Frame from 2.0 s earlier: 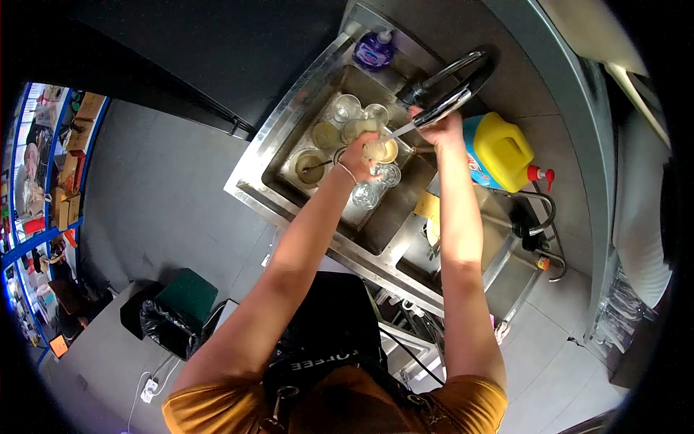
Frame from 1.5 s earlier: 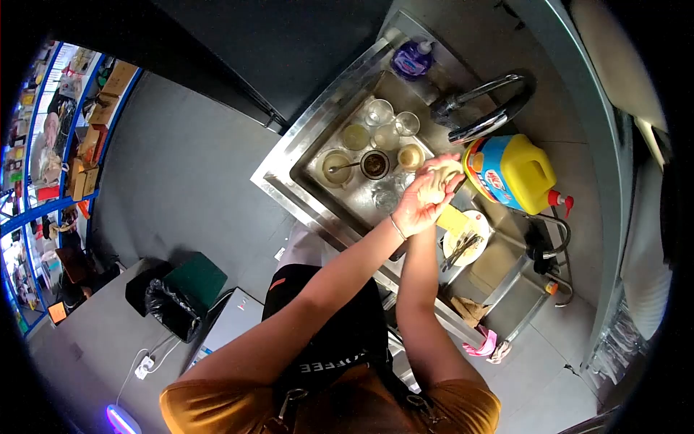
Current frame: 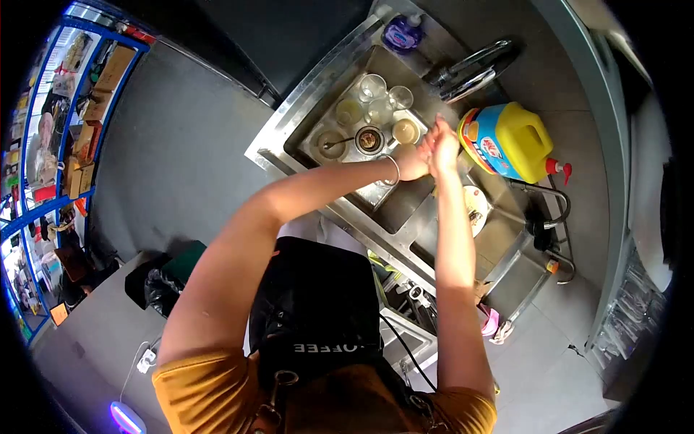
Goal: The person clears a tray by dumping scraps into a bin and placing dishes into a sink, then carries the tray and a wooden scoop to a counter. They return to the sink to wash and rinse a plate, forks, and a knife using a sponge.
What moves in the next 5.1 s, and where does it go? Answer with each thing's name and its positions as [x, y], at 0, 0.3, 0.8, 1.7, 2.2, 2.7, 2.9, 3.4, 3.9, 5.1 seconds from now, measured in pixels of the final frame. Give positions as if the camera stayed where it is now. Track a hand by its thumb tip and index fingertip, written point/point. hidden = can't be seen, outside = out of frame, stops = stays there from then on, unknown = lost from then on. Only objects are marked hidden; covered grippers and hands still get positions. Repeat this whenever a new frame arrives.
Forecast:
cream cloth: hidden hidden [417, 178] [160, 230] [61, 253] [55, 248] [68, 276] [147, 367] [212, 392] hidden
left hand: [429, 168]/[420, 166] [405, 159]/[396, 162] [410, 191]/[402, 164] [136, 218]/[131, 206] [43, 250]/[48, 228] [49, 270]/[47, 257] [77, 303]/[80, 295] [164, 375]/[171, 375] [207, 399]/[204, 391] [271, 322]/[277, 315]
right hand: [441, 115]/[440, 138] [434, 137]/[420, 141] [433, 177]/[428, 164] [130, 182]/[137, 185] [40, 215]/[39, 192] [51, 216]/[57, 220] [55, 253]/[58, 252] [129, 367]/[127, 364] [133, 366]/[135, 363] [368, 333]/[371, 328]

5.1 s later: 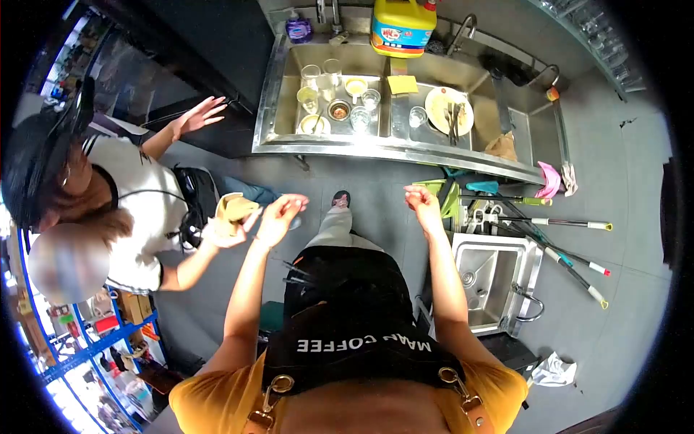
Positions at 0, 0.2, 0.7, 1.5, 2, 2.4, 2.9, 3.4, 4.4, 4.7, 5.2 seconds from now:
yellow and green sponge: [402, 84] [402, 84] [402, 84] [402, 84] [402, 84] [402, 84] [402, 84] [410, 87] [485, 124] [477, 114] [458, 114]
left hand: [299, 203]/[304, 201] [318, 162]/[323, 160] [364, 134]/[369, 131] [396, 160]/[398, 158] [410, 168]/[415, 165] [418, 170]/[422, 166] [416, 129]/[417, 125] [415, 88]/[411, 89] [455, 124]/[451, 127] [460, 118]/[461, 122] [460, 115]/[461, 121]
right hand: [407, 195]/[406, 189] [418, 181]/[416, 175] [450, 171]/[448, 166] [464, 153]/[461, 149] [461, 150]/[457, 145] [471, 156]/[468, 153] [477, 139]/[475, 136] [462, 123]/[463, 118] [488, 113]/[488, 115] [478, 107]/[483, 108] [461, 98]/[465, 100]

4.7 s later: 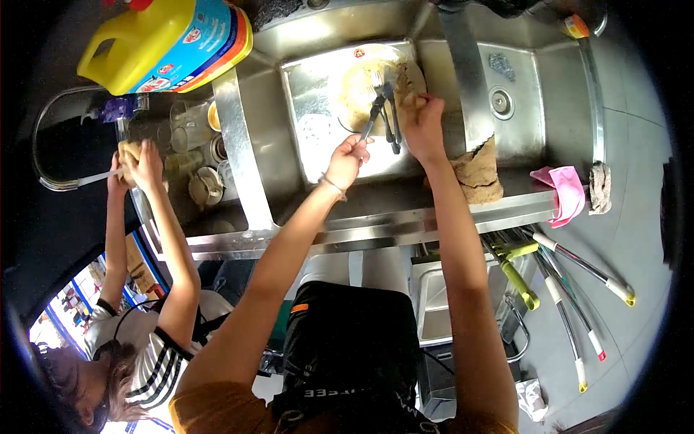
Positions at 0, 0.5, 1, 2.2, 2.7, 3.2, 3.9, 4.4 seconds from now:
yellow and green sponge: [413, 103] [356, 132] [400, 102] hidden outside outside outside outside
steel table knife: [373, 115] [340, 146] [337, 114] [293, 94] [289, 84] [290, 80] [294, 76] [301, 76]
left hand: [364, 140]/[371, 143] [337, 168]/[344, 176] [331, 161]/[343, 167] [289, 139]/[304, 144] [287, 121]/[299, 124] [287, 116]/[299, 115] [292, 110]/[303, 110] [299, 107]/[310, 107]
right hand: [404, 102]/[418, 97] [345, 110]/[357, 110] [381, 89]/[394, 82] outside outside outside outside outside

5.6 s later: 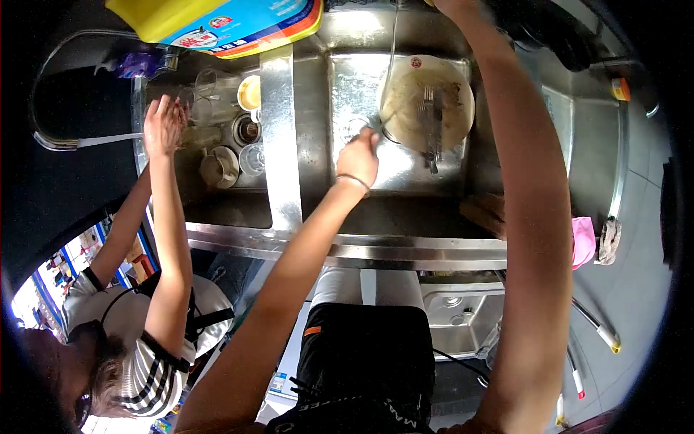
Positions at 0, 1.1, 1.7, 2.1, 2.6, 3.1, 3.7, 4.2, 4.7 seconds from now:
yellow and green sponge: hidden outside outside [332, 151] [342, 161] [354, 142] [377, 119] [362, 141] [370, 140]
steel table knife: [388, 111] [411, 126] [373, 111] [361, 133] [347, 140] [348, 138] [362, 161] [355, 148] [374, 133]
left hand: [374, 138]/[371, 140] [401, 148]/[408, 155] [365, 157]/[376, 163] [350, 189]/[360, 196] [344, 186]/[354, 194] [344, 180]/[355, 186] [350, 195]/[360, 206] [342, 186]/[354, 201] [347, 162]/[360, 193]

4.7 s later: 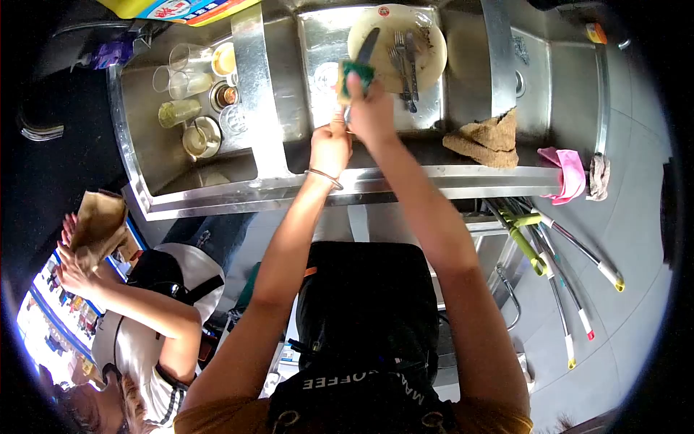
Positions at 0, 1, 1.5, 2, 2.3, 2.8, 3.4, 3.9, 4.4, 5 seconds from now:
yellow and green sponge: [354, 80] [411, 57] [476, 65] [517, 117] [494, 130] [493, 131] [411, 87] [378, 75] [377, 59] [373, 72]
steel table knife: [358, 72] [394, 86] [378, 115] [373, 125] [378, 124] hidden hidden [363, 125] stops
steel table knife: [412, 64] [412, 64] [412, 64] [412, 64] [412, 64] [413, 53] [407, 83] [369, 109] [366, 97] [368, 97]
left hand: [333, 104]/[351, 136] [365, 108]/[361, 141] [342, 121]/[330, 132] [338, 125]/[339, 124] [348, 117]/[347, 117] [425, 82]/[409, 86] [391, 120]/[396, 137] [359, 139]/[362, 162] [351, 132]/[356, 155] [318, 106]/[366, 138]
right hand: [349, 75]/[349, 83] [406, 58]/[399, 67] [479, 61]/[469, 63] [520, 124]/[506, 108] [506, 133]/[497, 120] [504, 140]/[499, 128] [453, 93]/[424, 77] [377, 64]/[374, 64] [373, 51]/[374, 53] [370, 63]/[370, 78]

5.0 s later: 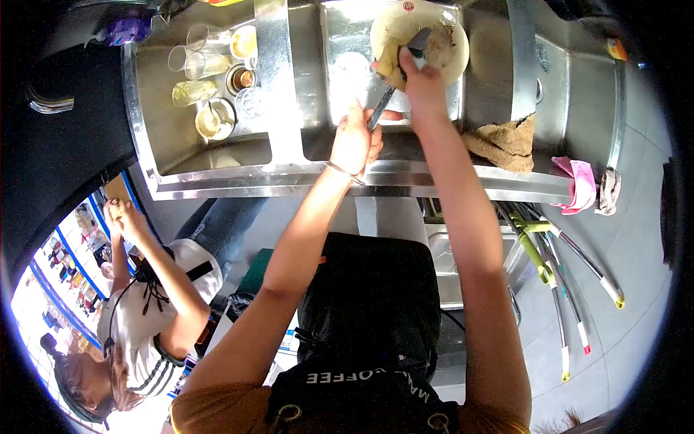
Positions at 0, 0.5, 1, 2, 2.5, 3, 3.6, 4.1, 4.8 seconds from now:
yellow and green sponge: [398, 64] [398, 49] [381, 82] [427, 33] [408, 18] [427, 53] [430, 47] [506, 81] [515, 114]
steel table knife: [393, 87] [387, 79] [402, 65] [403, 76] [386, 71] [369, 51] [394, 78] [385, 108] [373, 114]
left hand: [344, 90]/[387, 126] [360, 95]/[369, 127] [364, 100]/[366, 112] [357, 117]/[364, 133] [345, 114]/[363, 132] [338, 113]/[349, 117] [359, 120]/[365, 132] [349, 119]/[351, 120] [426, 79]/[429, 92]
right hand: [396, 55]/[393, 71] [402, 39]/[398, 49] [376, 76]/[371, 81] [410, 38]/[421, 36] [420, 6]/[411, 3] [452, 52]/[431, 43] [425, 40]/[430, 38] [529, 87]/[506, 67] [528, 123]/[510, 96]

